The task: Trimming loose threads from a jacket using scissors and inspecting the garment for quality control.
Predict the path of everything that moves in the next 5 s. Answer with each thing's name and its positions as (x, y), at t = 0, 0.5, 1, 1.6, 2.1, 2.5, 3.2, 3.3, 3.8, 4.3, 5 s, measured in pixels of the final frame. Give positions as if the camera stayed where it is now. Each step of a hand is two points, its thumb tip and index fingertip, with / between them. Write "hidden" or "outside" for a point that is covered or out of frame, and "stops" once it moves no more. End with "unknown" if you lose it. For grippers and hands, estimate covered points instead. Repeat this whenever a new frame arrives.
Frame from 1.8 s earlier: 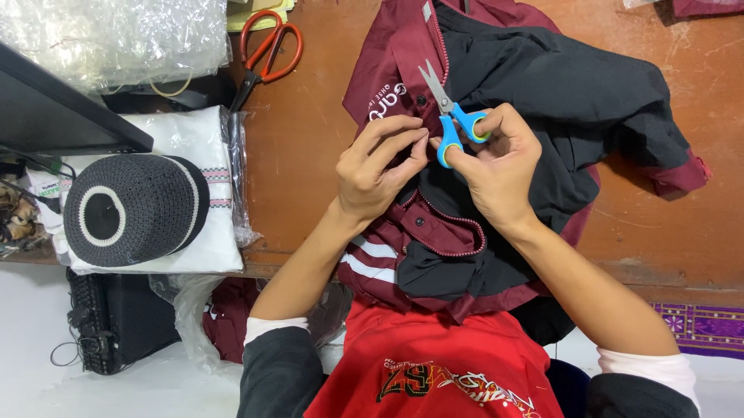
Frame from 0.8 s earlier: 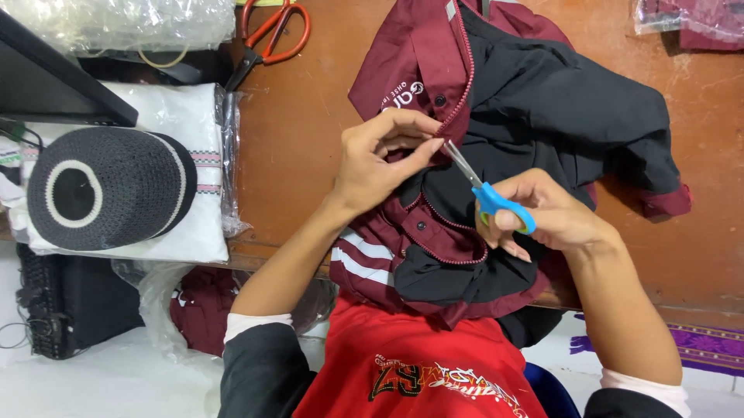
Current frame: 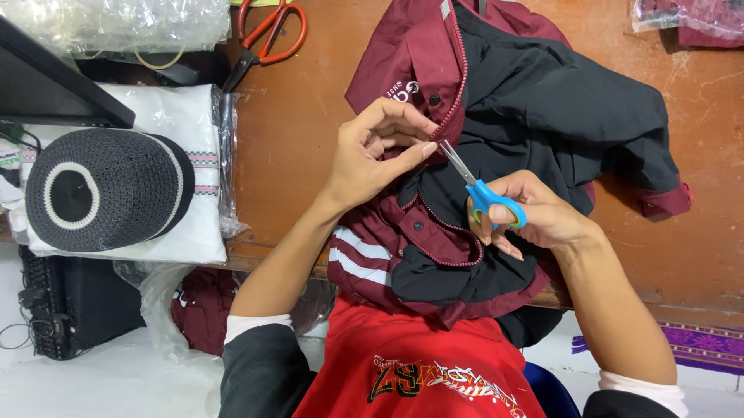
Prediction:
blue-handled scissors: (479, 190) (464, 193) (463, 192) (493, 196) (474, 186) (469, 188) (477, 191) (475, 192) (493, 142) (484, 148) (479, 146)
left hand: (434, 147)/(425, 120) (432, 150)/(426, 114) (427, 148)/(429, 109) (427, 147)/(428, 104) (434, 147)/(438, 117) (435, 153)/(438, 123) (430, 143)/(433, 117) (431, 143)/(433, 117) (421, 140)/(422, 111) (422, 144)/(417, 119) (422, 144)/(419, 117)
right hand: (491, 214)/(484, 234) (471, 223)/(467, 231) (464, 222)/(462, 228) (514, 237)/(492, 243) (475, 215)/(476, 227) (467, 219)/(475, 229) (487, 221)/(481, 234) (487, 219)/(481, 235) (506, 154)/(526, 149) (493, 157)/(522, 144) (490, 153)/(517, 147)

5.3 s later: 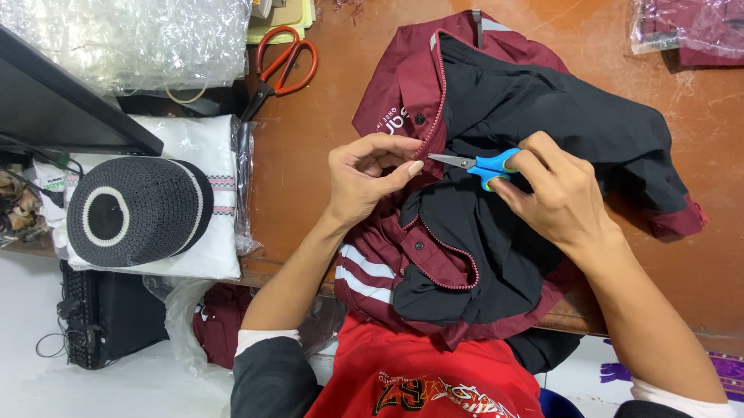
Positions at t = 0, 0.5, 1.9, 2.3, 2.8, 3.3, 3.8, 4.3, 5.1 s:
blue-handled scissors: (478, 165) (499, 148) (473, 165) (478, 162) (483, 162) (480, 165) (478, 169) (478, 166) (511, 141)
left hand: (420, 167)/(414, 143) (416, 163)/(412, 137) (422, 160)/(421, 138) (398, 130)/(406, 158) (415, 162)/(413, 151) (420, 165)/(419, 151) (421, 164)/(417, 151) (422, 163)/(418, 153) (394, 136)/(401, 124)
right hand: (497, 166)/(515, 169) (507, 158)/(529, 166) (485, 174)/(510, 168) (487, 169)/(513, 167) (484, 171)/(513, 168) (481, 178)/(512, 172) (490, 178)/(518, 171) (496, 170)/(518, 170) (526, 159)/(540, 160)

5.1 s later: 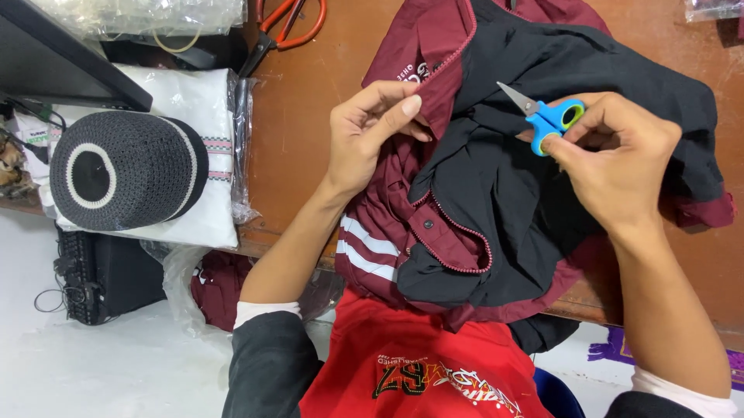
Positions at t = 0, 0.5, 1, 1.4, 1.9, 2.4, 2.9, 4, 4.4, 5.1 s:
blue-handled scissors: (541, 117) (533, 108) outside outside outside outside stops
maroon jacket with black lining: (500, 160) (486, 158) (545, 169) (629, 80) outside (589, 71) (604, 130) outside (723, 90) outside
left hand: (413, 105)/(421, 92) (339, 54)/(348, 45) (509, 247)/(527, 235) (510, 64)/outside outside (571, 81)/(518, 23) (465, 47)/(469, 30) outside (434, 133)/(471, 108) (693, 101)/(604, 48)
right hand: (555, 139)/(572, 141) (556, 131)/(571, 117) (737, 92)/outside outside (732, 57)/outside (681, 106)/(717, 94) outside (739, 6)/outside outside outside

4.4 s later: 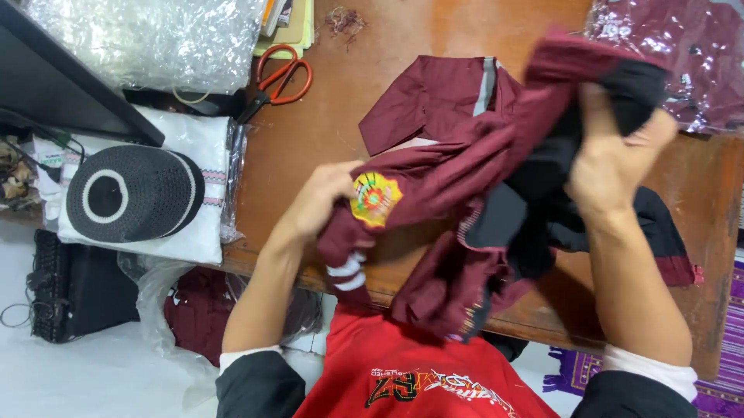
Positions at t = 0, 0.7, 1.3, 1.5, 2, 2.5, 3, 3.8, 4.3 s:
maroon jacket with black lining: (494, 186) (527, 218) (502, 201) (521, 194) (514, 200) (473, 233) (466, 229) (464, 243) (476, 244)
left hand: (358, 191)/(386, 175) (497, 187)/(456, 149) (415, 85)/(427, 71) (447, 163)/(408, 121) (354, 182)/(361, 186) (332, 176)/(347, 128) (312, 153)/(325, 149) (309, 156)/(309, 178) (312, 167)/(300, 204)
right hand: (590, 87)/(616, 91) (492, 89)/(503, 89) unknown

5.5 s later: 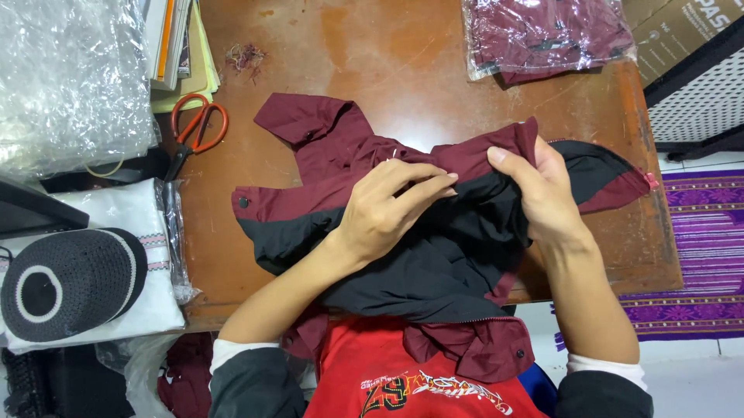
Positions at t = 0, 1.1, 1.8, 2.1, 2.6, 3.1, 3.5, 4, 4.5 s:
maroon jacket with black lining: (418, 232) (399, 236) (409, 227) (412, 229) (398, 226) (406, 224) stops
left hand: (448, 183)/(452, 178) (226, 75)/(233, 75) (318, 224)/(297, 206) (282, 249)/(265, 212) (227, 251)/(242, 259) (237, 242)/(251, 258) (264, 245)/(254, 252) (383, 226)/(362, 203) (390, 217)/(382, 204)
right hand: (494, 156)/(499, 157) (463, 175)/(461, 167) (500, 155)/(515, 149) (526, 161)/(549, 147) (564, 161)/(566, 182) (561, 172)/(555, 192) (551, 180)/(545, 199) (498, 265)/(514, 214) (399, 219)/(412, 185)

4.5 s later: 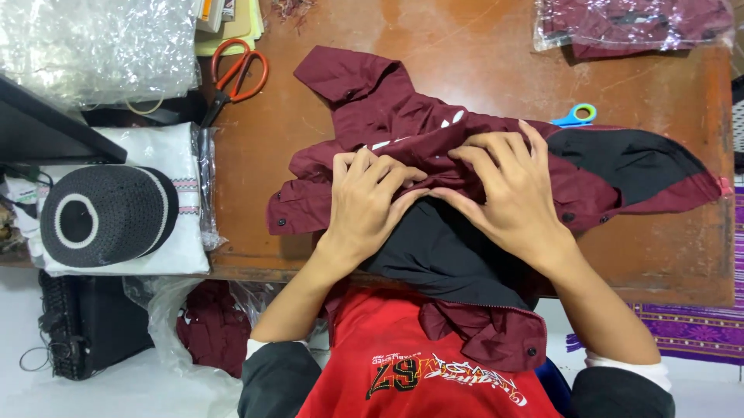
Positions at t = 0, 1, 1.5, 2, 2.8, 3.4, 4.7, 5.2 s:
maroon jacket with black lining: (448, 200) (445, 199) (442, 198) (446, 200) (458, 202) (445, 203) (427, 201) (438, 208)
left hand: (427, 188)/(420, 173) (424, 197)/(424, 184) (415, 175)/(421, 172) (427, 155)/(430, 159) (437, 158)/(446, 157) (383, 112)/(384, 114) (341, 33)/(332, 9) (443, 119)/(452, 99)
right hand: (436, 190)/(456, 156) (452, 190)/(453, 202) (454, 182)/(454, 195) (453, 178)/(469, 164) (448, 133)/(458, 153) (447, 128)/(457, 152) (447, 127)/(458, 148) (472, 146)/(456, 138)

